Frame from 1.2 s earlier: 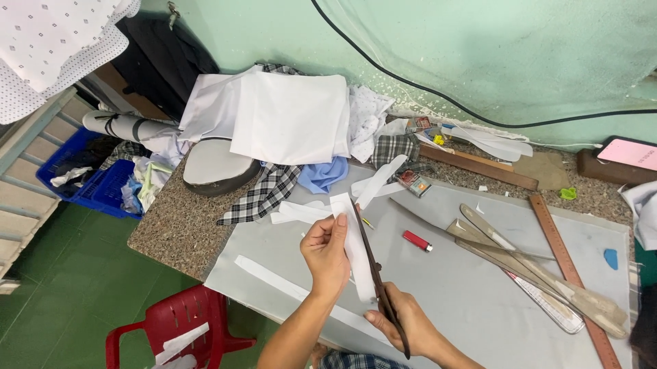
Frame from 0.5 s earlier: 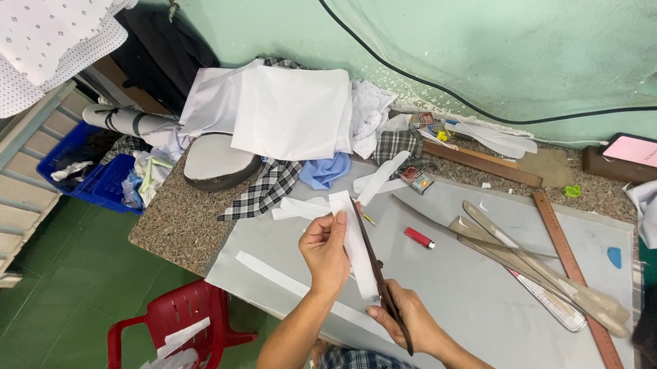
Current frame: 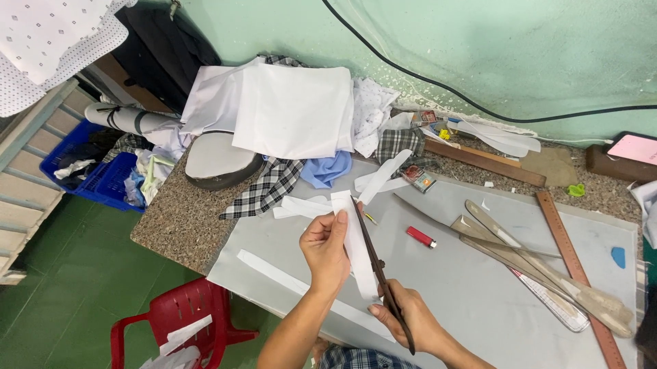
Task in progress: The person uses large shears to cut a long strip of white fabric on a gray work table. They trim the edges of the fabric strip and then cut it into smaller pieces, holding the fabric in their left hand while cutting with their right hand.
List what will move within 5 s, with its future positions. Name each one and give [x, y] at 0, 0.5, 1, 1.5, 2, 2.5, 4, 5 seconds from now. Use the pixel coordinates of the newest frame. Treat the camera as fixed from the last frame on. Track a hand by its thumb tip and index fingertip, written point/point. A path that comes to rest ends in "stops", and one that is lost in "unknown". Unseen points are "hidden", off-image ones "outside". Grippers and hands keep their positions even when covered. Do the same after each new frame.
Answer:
white fabric strip: [356, 244] [361, 246] [363, 250] [361, 251] [359, 255] stops
left hand: [341, 216]/[344, 224] [350, 224]/[349, 241] [352, 225]/[351, 238] [351, 226]/[350, 239] [351, 226]/[350, 240] [351, 226]/[350, 238] [356, 228]/[355, 240] [356, 228]/[356, 236]
right hand: [371, 306]/[380, 299] [367, 317]/[367, 287] [366, 309]/[373, 292] [366, 308]/[372, 292] [367, 307]/[374, 292] [370, 304]/[377, 292] [370, 303]/[376, 287] [375, 301]/[381, 288]

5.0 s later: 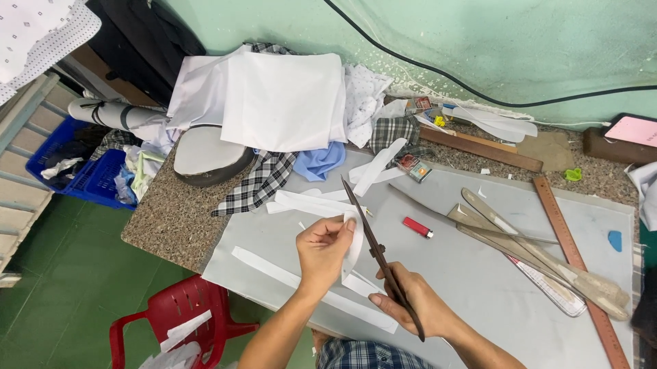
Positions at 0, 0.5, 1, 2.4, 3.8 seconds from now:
white fabric strip: [352, 254] [350, 255] [348, 256] [337, 259] [333, 262]
left hand: [351, 223]/[351, 231] [351, 224]/[350, 232] [350, 224]/[348, 234] [349, 226]/[341, 238] [348, 227]/[337, 240]
right hand: [372, 297]/[378, 283] [375, 297]/[381, 283] [378, 298]/[383, 284] [380, 299]/[386, 288] [384, 301]/[391, 292]

